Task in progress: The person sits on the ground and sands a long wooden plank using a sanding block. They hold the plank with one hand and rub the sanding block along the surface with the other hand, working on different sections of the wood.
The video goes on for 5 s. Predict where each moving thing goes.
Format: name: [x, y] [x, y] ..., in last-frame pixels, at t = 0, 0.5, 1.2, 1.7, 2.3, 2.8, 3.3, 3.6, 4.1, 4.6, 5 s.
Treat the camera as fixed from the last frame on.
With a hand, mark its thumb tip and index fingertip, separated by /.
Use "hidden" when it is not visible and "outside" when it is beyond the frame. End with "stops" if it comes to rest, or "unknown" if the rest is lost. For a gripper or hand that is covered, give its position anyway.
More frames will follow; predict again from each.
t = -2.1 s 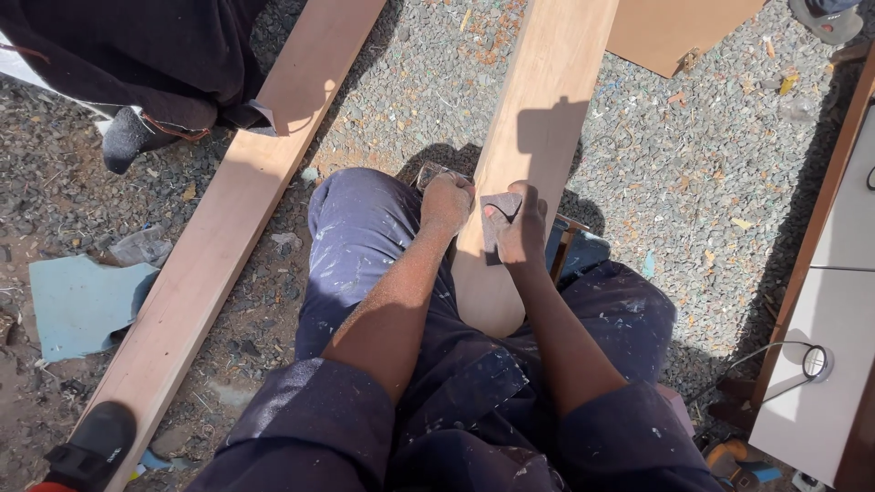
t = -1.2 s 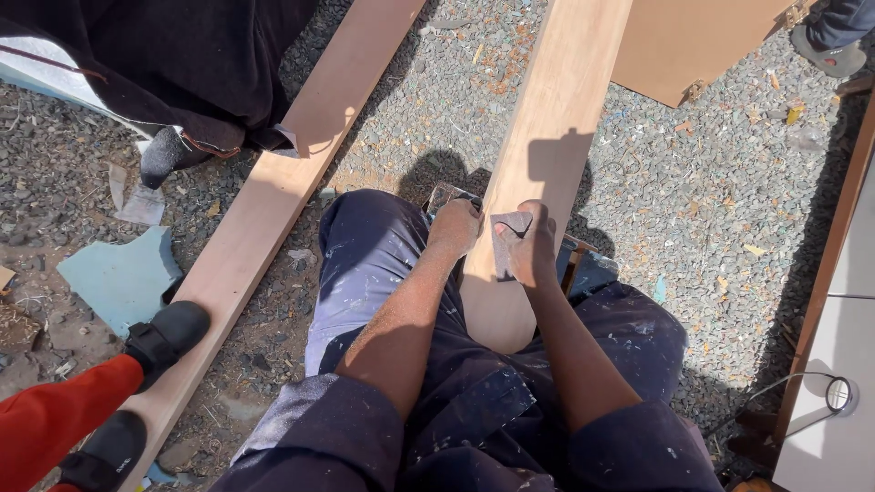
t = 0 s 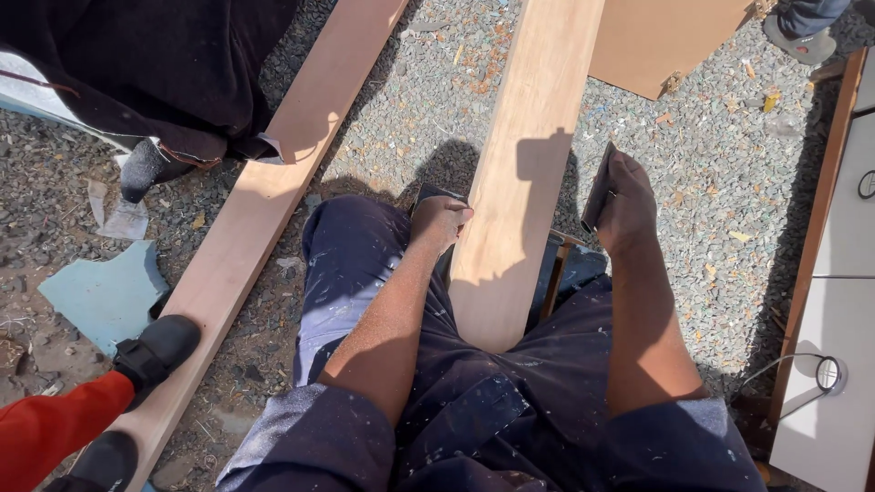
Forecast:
folded sandpaper piece: [597, 189] [501, 250] [498, 247] [499, 249] [513, 248] stops
long pale wooden plank: [530, 150] [532, 151] [530, 153] [540, 143] [546, 152] [536, 160] [534, 172] [535, 171] [539, 169] [539, 158] [539, 152]
left hand: [465, 212]/[464, 218] [462, 216]/[465, 218] [465, 214]/[466, 213] [467, 216]/[466, 218] [467, 235]/[469, 238] [467, 215]/[470, 216] [473, 220]/[471, 215] [472, 218]/[472, 213] [473, 223]/[475, 218] [473, 217]/[474, 217] [476, 213]/[477, 212]
right hand: [613, 156]/[611, 162] [488, 247]/[514, 221] [487, 240]/[515, 221] [487, 240]/[516, 222] [500, 239]/[529, 223] stops

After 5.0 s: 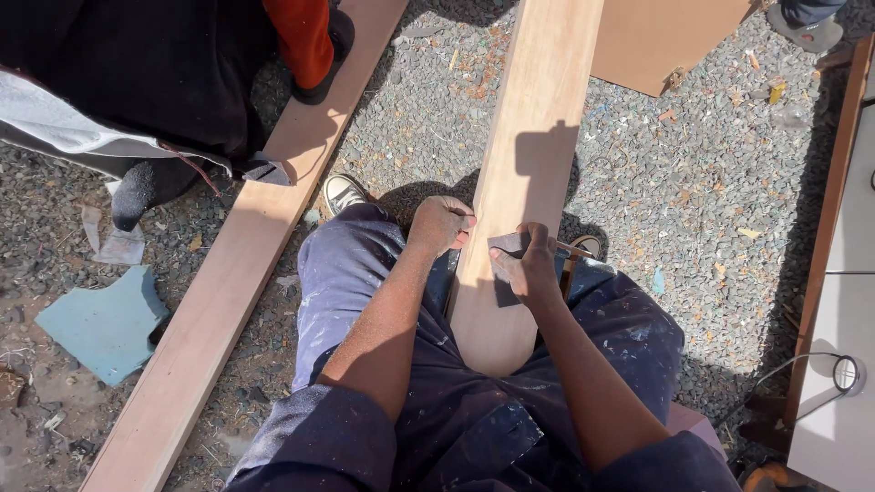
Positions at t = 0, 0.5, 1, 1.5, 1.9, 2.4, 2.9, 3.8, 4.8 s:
folded sandpaper piece: [506, 257] [495, 236] [472, 186] [479, 179] [484, 173] [491, 165] [481, 229] [516, 210] [517, 211]
long pale wooden plank: [532, 157] [531, 159] [529, 159] [516, 154] [517, 155] [520, 173] [524, 175] [536, 177] [536, 174]
left hand: [470, 221]/[470, 220] [452, 190]/[461, 193] [438, 178]/[447, 181] [435, 171]/[443, 180] [433, 175]/[441, 181] [434, 174]/[442, 175] [441, 181]/[448, 184] [473, 239]/[470, 234] [470, 227]/[473, 233]
right hand: [492, 251]/[520, 232] [475, 246]/[510, 206] [474, 198]/[472, 194] [494, 263]/[470, 241] [507, 219]/[470, 209] [524, 205]/[487, 174] [526, 253]/[485, 236] [512, 242]/[516, 200] [513, 237]/[519, 198]

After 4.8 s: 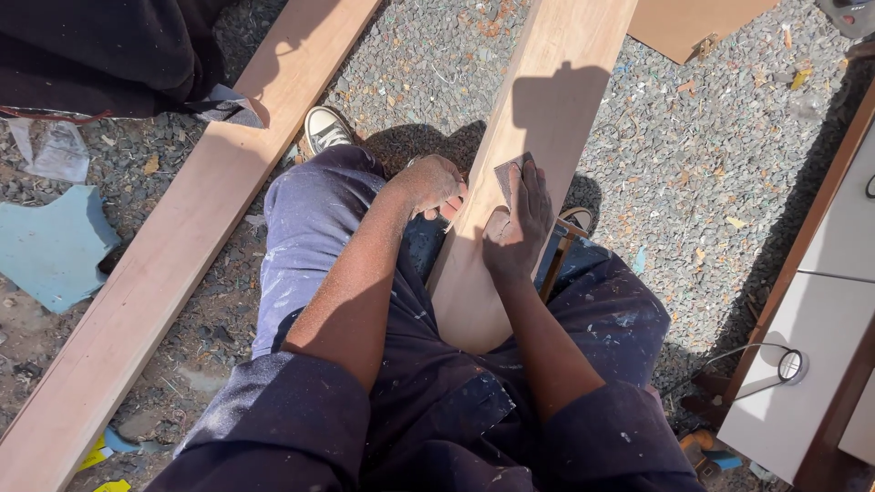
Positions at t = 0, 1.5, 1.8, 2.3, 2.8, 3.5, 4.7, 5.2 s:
folded sandpaper piece: [511, 178] [511, 179] [521, 187] [511, 186] [485, 224] [482, 149] [443, 134] [446, 135]
thin wood splinter: [451, 220] [471, 113] [439, 100] [419, 108] stops
left hand: [456, 188]/[459, 195] [448, 133]/[453, 134] [435, 129]/[446, 125] [443, 127]/[453, 131] [439, 120]/[452, 132] [457, 145]/[470, 146] [431, 98]/[430, 128] [434, 101]/[437, 130]
right hand: [503, 206]/[516, 163] [501, 209]/[512, 165] [510, 190]/[529, 167] [494, 163]/[530, 133] [476, 192]/[491, 159] [497, 163]/[496, 152] [478, 196]/[481, 189] [466, 207]/[463, 218]

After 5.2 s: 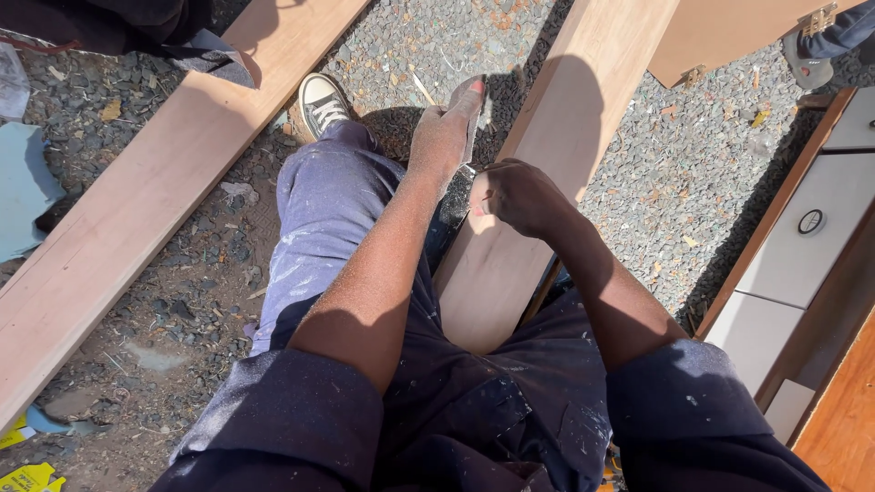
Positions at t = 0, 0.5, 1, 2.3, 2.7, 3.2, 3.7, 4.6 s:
folded sandpaper piece: [474, 126] [474, 133] [487, 167] [461, 193] [462, 188] [480, 170] stops
long pale wooden plank: [558, 139] [558, 123] [559, 120] [553, 130] [557, 122] [554, 127] [557, 119] [562, 116]
left hand: [473, 87]/[461, 119] [469, 115]/[473, 137] [491, 185]/[474, 183] [462, 204]/[461, 199] [464, 202]/[465, 196] [479, 180]/[484, 182] stops
right hand: [489, 204]/[484, 215] [550, 171]/[567, 147] [538, 179]/[553, 157] stops

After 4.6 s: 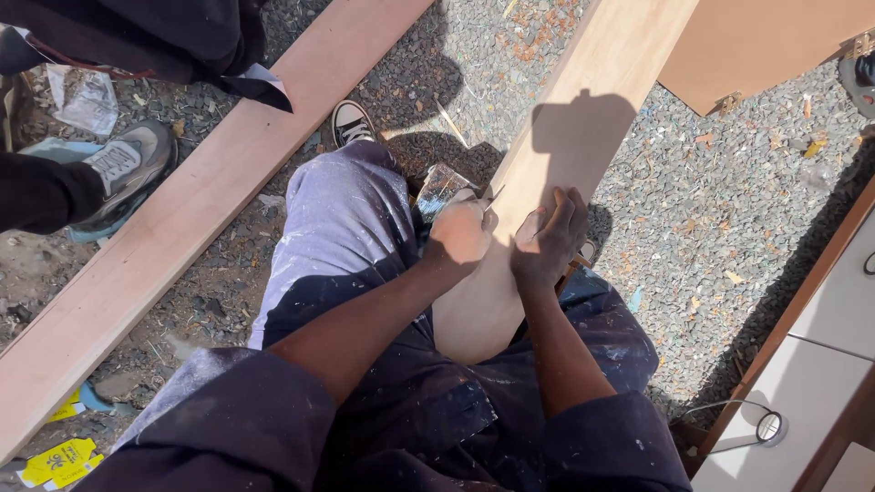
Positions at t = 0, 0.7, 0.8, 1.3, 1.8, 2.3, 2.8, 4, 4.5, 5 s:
folded sandpaper piece: [489, 198] [489, 200] [502, 168] [490, 199] [448, 150] [459, 142] [463, 160] [518, 180] [525, 249] [531, 227]
long pale wooden plank: [569, 148] [567, 149] [566, 148] [561, 156] [560, 164] [554, 174] [551, 175] [583, 137] [571, 135] [570, 142]
left hand: [492, 207]/[490, 204] [491, 219]/[485, 222] [502, 191]/[496, 194] [494, 204]/[492, 210] [459, 162]/[460, 166] [469, 146]/[467, 152] [471, 148]/[467, 163] [486, 171]/[488, 179] [486, 201]/[484, 182] [474, 171]/[478, 182]
right hand: [539, 208]/[555, 187] [538, 208]/[552, 188] [539, 208]/[552, 189] [539, 209]/[553, 188] [540, 212]/[553, 191] [472, 260]/[482, 240] [487, 250]/[483, 246] [496, 203]/[526, 164] [527, 240]/[549, 212] [462, 224]/[500, 184]

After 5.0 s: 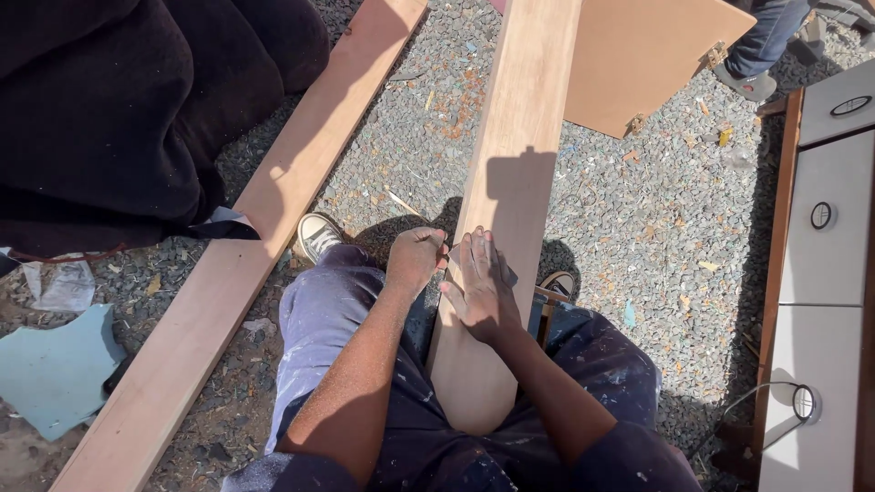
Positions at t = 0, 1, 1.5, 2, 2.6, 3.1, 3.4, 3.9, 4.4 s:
folded sandpaper piece: [503, 273] [475, 311] [491, 194] [469, 312] [468, 306] [500, 200] [491, 285] [456, 335] [457, 311]
long pale wooden plank: [513, 191] [501, 200] [502, 215] [503, 218] [501, 207] [494, 192] [491, 187] stops
left hand: [437, 236]/[444, 244] [394, 203]/[409, 213] [397, 196]/[413, 208] [423, 204]/[428, 215] [431, 218]/[435, 221] [451, 224]/[439, 217] [440, 245]/[436, 221] [444, 249]/[427, 224] [443, 247]/[426, 225]
right hand: [440, 289]/[463, 243] [433, 357]/[430, 304] [456, 219]/[475, 179] [450, 320]/[470, 287] [450, 328]/[464, 300] [458, 229]/[494, 189] [445, 318]/[479, 269] [457, 324]/[472, 311] [444, 315]/[472, 282]

